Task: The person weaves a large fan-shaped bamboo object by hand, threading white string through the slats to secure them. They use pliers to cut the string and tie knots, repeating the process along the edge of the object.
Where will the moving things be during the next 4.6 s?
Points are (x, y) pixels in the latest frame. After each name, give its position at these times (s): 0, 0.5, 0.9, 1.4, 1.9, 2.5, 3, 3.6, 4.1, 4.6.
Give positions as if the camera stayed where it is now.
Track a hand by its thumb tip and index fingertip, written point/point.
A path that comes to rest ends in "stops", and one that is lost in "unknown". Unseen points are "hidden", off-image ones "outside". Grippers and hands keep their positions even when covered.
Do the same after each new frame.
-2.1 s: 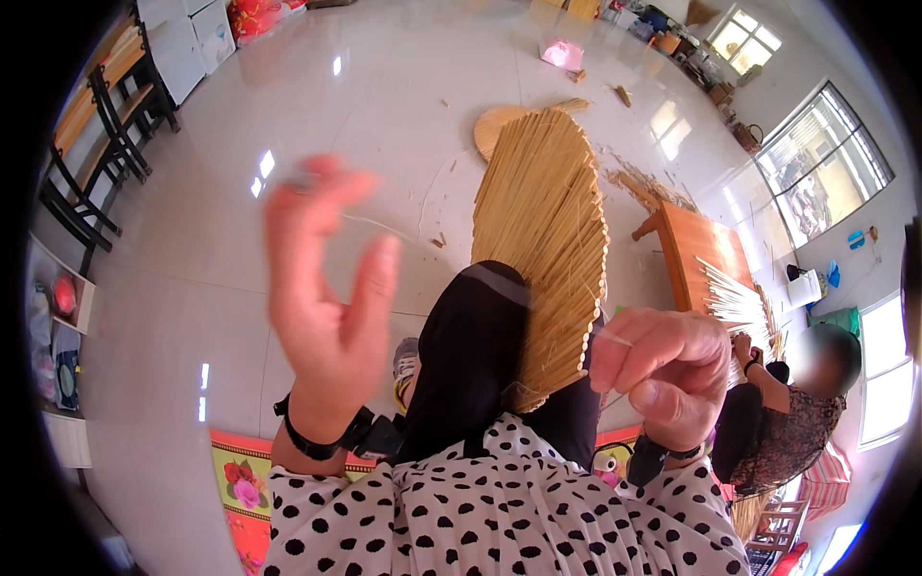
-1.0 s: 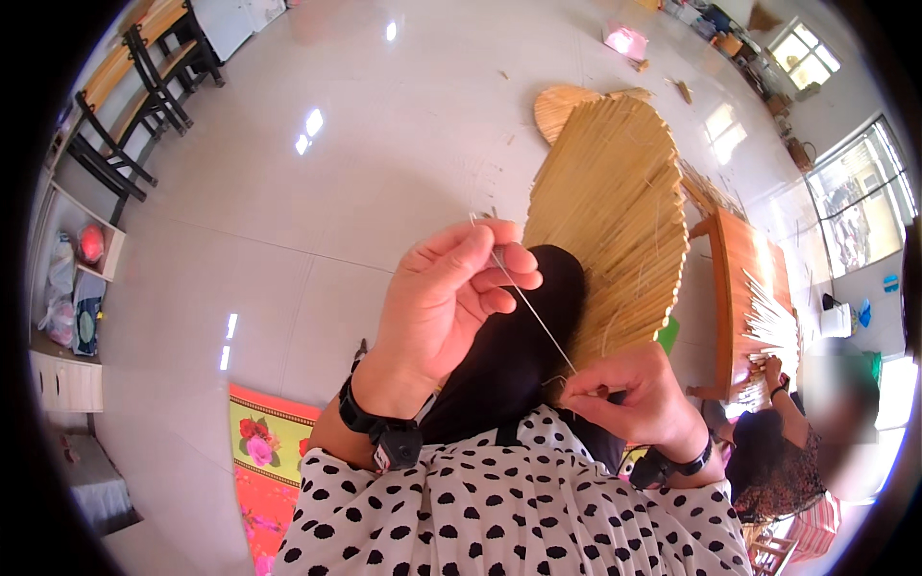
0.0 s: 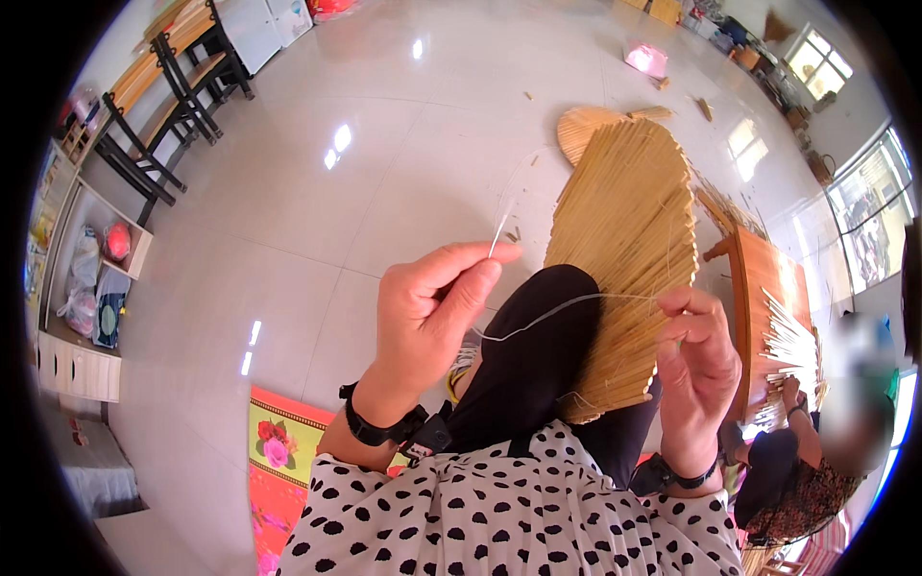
white string: (562, 305) (592, 318) (587, 328) (593, 335) (598, 322) (606, 334) (611, 321) stops
metal sewing needle: (498, 233) (596, 335) (615, 320) hidden hidden hidden hidden hidden hidden hidden
left hand: (493, 269)/(511, 257) (561, 332)/(581, 311) (546, 343)/(565, 326) (592, 347)/(601, 313) (585, 323)/(580, 320) (599, 345)/(591, 347) (600, 348)/(591, 347) (582, 321)/(577, 322) (590, 337)/(586, 346) (588, 336)/(583, 345)
right hand: (648, 351)/(654, 342) (594, 331)/(583, 324) (617, 313)/(602, 302) (604, 335)/(606, 329) (598, 338)/(599, 332) (602, 329)/(610, 325) (610, 326)/(618, 342) (580, 350)/(589, 344) stops

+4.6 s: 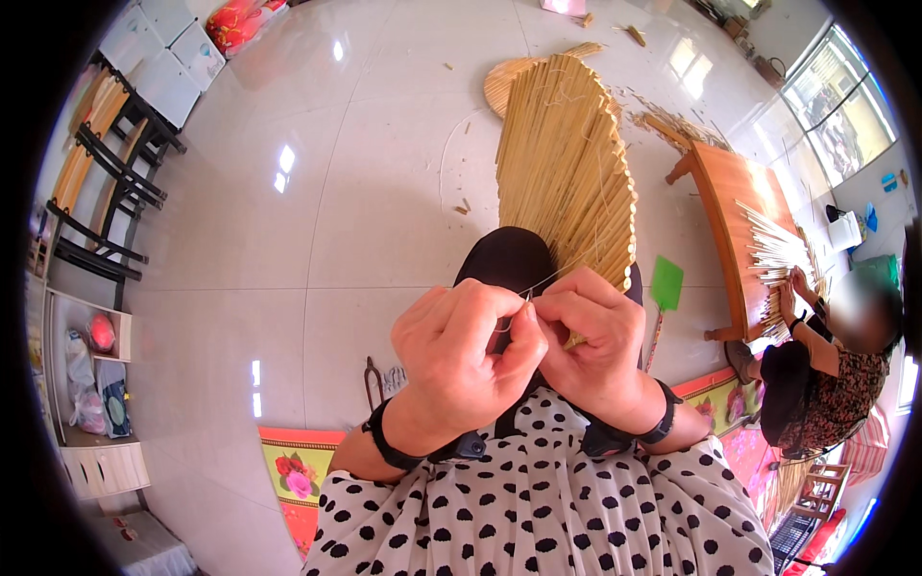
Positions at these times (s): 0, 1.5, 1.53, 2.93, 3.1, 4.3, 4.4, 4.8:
white string: (543, 281) (532, 293) (534, 292) (545, 289) (530, 338) (474, 154) (478, 148) (571, 234)
left hand: (519, 307)/(510, 320) (518, 305)/(512, 308) (520, 310)/(515, 312) (552, 343)/(563, 331) (509, 336)/(509, 321) unknown
right hand: (522, 316)/(528, 309) (542, 308)/(540, 287) (543, 307)/(541, 286) (563, 312)/(552, 322) (562, 340)/(565, 342) (598, 239)/(589, 224) (599, 231)/(593, 224) (607, 218)/(591, 207)

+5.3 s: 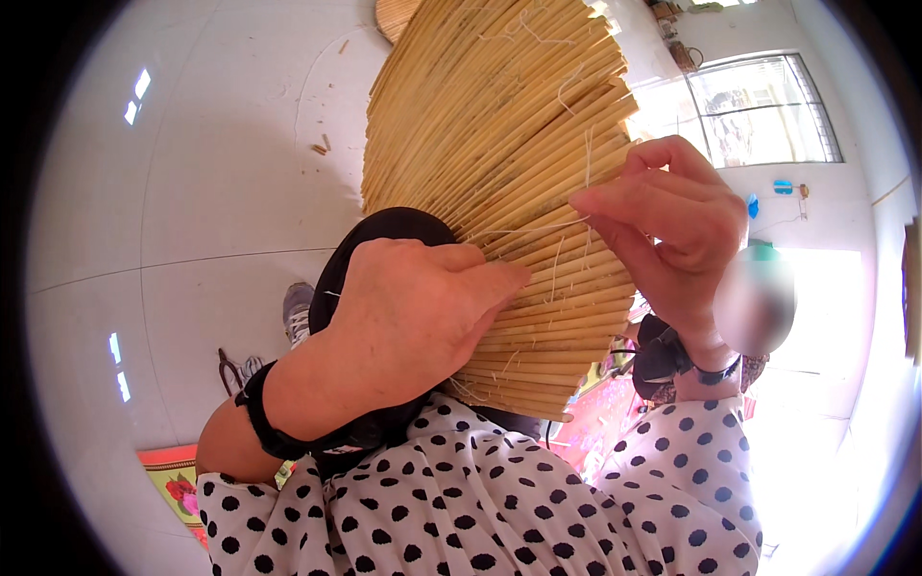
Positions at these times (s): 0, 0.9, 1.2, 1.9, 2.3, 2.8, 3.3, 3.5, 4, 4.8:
fan-shaped bamboo slat panel: (501, 187) (501, 187) (501, 187) (501, 187) (488, 193) (446, 183) (424, 187) (422, 191) (423, 184) (432, 182)
white string: (533, 229) (548, 229) (551, 234) (510, 280) (482, 279) (456, 320) (415, 344) (408, 351) (470, 320) (482, 337)
metal sewing needle: (334, 294) hidden hidden (510, 262) (475, 268) hidden hidden hidden hidden hidden
left hand: (490, 302)/(514, 278) (487, 305)/(516, 275) (488, 304)/(499, 283) (445, 283)/(494, 260) (419, 290)/(474, 260) (338, 314)/(361, 302) (289, 357)/(302, 316) (280, 367)/(284, 321) (289, 369)/(289, 323) (310, 370)/(297, 320)
right hand: (600, 212)/(586, 195) (599, 210)/(588, 192) (599, 210)/(590, 196) (639, 231)/(649, 189) (521, 319)/(529, 279) (492, 374)/(505, 308) (486, 404)/(500, 340) (483, 406)/(504, 342) (485, 427)/(514, 345) (492, 408)/(518, 321)

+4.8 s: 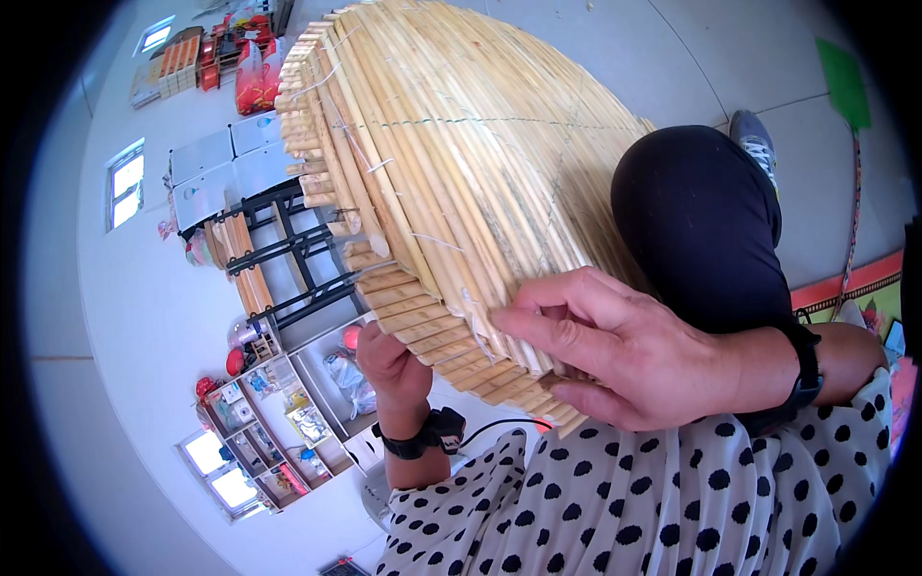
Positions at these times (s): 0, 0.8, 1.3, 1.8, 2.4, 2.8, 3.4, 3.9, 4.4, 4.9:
fan-shaped bamboo slat panel: (473, 184) (469, 176) (469, 171) (470, 168) (468, 170) (467, 171) (465, 195) (466, 196) (466, 196) (475, 227)
white string: (484, 331) (482, 327) (486, 329) (486, 326) (483, 323) (481, 325) (457, 336) (461, 340) (472, 331) (514, 293)
left hand: (438, 333)/(430, 309) (422, 332)/(432, 309) (433, 321)/(434, 298) (444, 321)/(436, 297) (451, 323)/(440, 293) (437, 328)/(435, 298) (426, 337)/(418, 313) (430, 337)/(425, 314) (441, 336)/(436, 310) (482, 295)/(471, 287)
right hand: (567, 383)/(500, 323) (564, 369)/(498, 320) (564, 367)/(500, 314) (567, 366)/(502, 310) (558, 380)/(490, 313) (562, 375)/(496, 300) (548, 392)/(482, 335) (552, 391)/(485, 335) (553, 386)/(488, 318) (608, 277)/(498, 227)

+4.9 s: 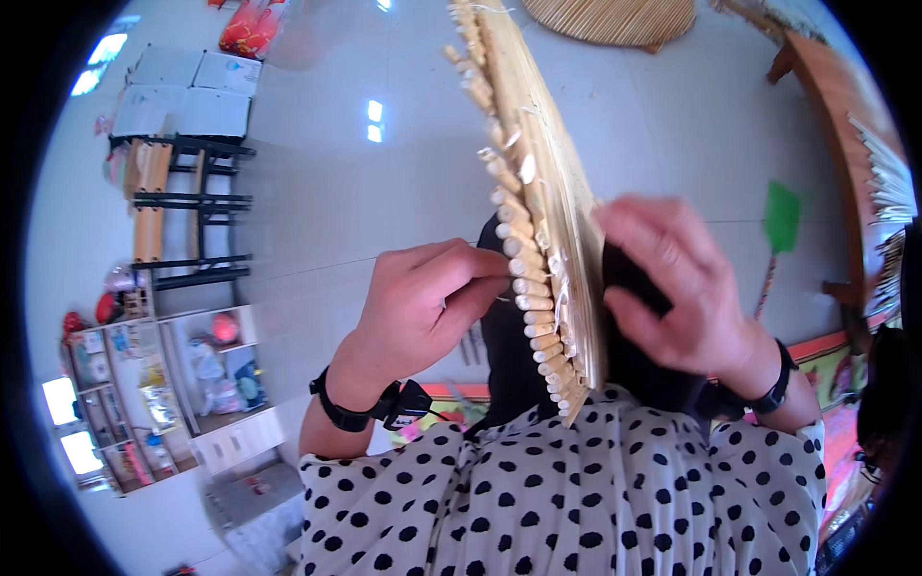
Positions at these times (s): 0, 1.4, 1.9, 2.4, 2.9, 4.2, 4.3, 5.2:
fan-shaped bamboo slat panel: (540, 216) (552, 192) (539, 184) (538, 196) (539, 198) (561, 194) (548, 193) (499, 217)
white string: (503, 298) (539, 260) (539, 260) (539, 260) (539, 260) (508, 240) (517, 260) (464, 279)
metal sewing needle: hidden hidden (564, 259) (564, 259) (564, 255) (462, 261) (455, 261) (475, 300)
dark metal pliers: (470, 343) (478, 329) (424, 283) (563, 296) (589, 285) (457, 264) (494, 278) (491, 265)
left hand: (494, 285)/(498, 272) (486, 344)/(481, 344) (431, 306)/(436, 283) (563, 352)/(576, 346) (599, 333)/(598, 322) (487, 310)/(485, 321) (502, 323)/(494, 330) (492, 297)/(486, 296)
right hand: (623, 289)/(594, 216) (654, 228)/(595, 197) (627, 229)/(565, 209) (641, 252)/(566, 227) (635, 251)/(570, 224) (610, 233)/(602, 223) (609, 235)/(600, 228) (531, 303)/(509, 316)

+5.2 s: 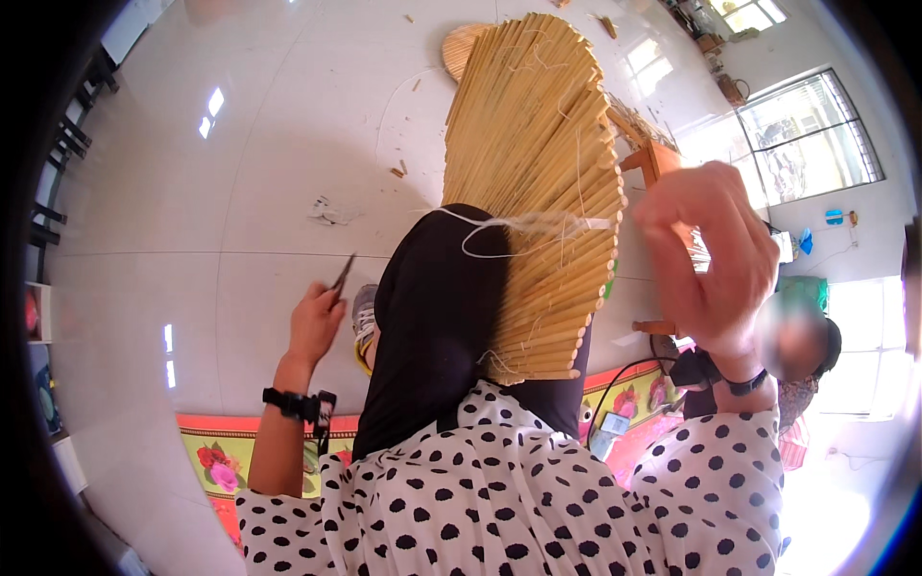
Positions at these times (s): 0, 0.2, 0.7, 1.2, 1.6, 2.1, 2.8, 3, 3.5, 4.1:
fan-shaped bamboo slat panel: (536, 194) (536, 194) (536, 194) (533, 169) (528, 167) (527, 183) (524, 182) (523, 178) stops
white string: (511, 228) (470, 285) (493, 356) (562, 250) (555, 266) (516, 268) (565, 242) stops
metal sewing needle: (612, 222) (600, 261) (557, 367) (678, 234) (643, 244) hidden hidden hidden hidden hidden
dark metal pliers: (341, 278) (302, 340) (300, 335) (297, 321) (297, 321) (297, 321) hidden hidden hidden hidden
left hand: (343, 311)/(335, 311) (310, 350)/(301, 350) (367, 276)/(373, 258) (552, 237)/(549, 224) (567, 221)/(561, 208) (566, 207)/(569, 193) (514, 245)/(515, 236) (503, 241)/(518, 229) stops
right hand: (639, 232)/(652, 230) (619, 386)/(624, 386) (610, 361)/(605, 359) (705, 234)/(707, 226) (655, 246)/(660, 233) (632, 261)/(611, 237) (604, 266)/(585, 215) (598, 265)/(570, 193) (606, 264)/(572, 187) (614, 278)/(576, 191)

